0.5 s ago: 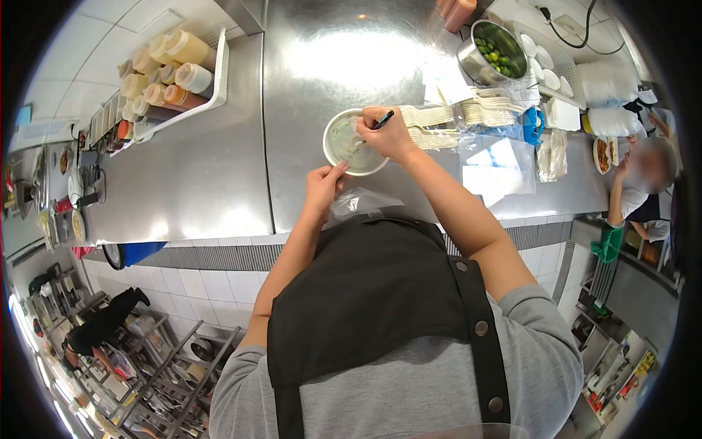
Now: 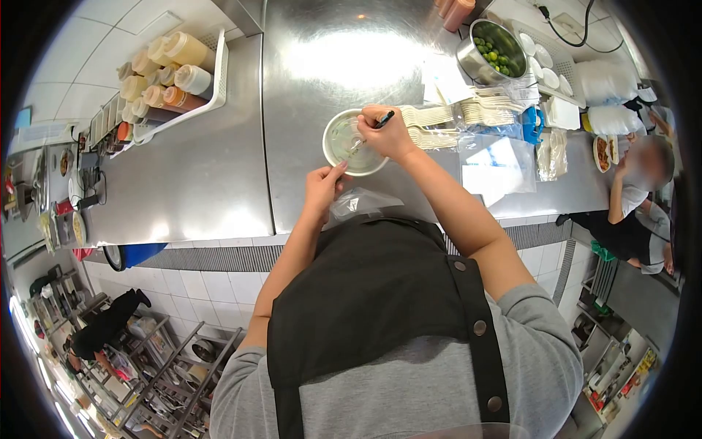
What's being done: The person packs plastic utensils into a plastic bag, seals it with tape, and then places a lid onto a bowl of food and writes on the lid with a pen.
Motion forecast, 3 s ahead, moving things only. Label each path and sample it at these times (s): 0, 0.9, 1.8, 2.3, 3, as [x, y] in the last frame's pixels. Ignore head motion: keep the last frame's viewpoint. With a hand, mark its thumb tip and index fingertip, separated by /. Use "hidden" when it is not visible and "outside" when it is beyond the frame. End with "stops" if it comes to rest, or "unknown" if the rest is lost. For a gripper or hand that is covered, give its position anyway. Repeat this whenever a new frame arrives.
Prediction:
black and blue marker pen: [378, 124] [384, 124] [408, 114] [409, 143] [529, 137]
black pen cap: hidden hidden [332, 188] [354, 160] hidden
left hand: [345, 162]/[348, 179] [345, 163]/[349, 179] [332, 174]/[342, 184] [349, 164]/[353, 160] [407, 207]/[402, 189]
right hand: [360, 121]/[376, 124] [364, 116]/[380, 122] [380, 104]/[395, 119] [382, 115]/[409, 141] [513, 110]/[518, 123]

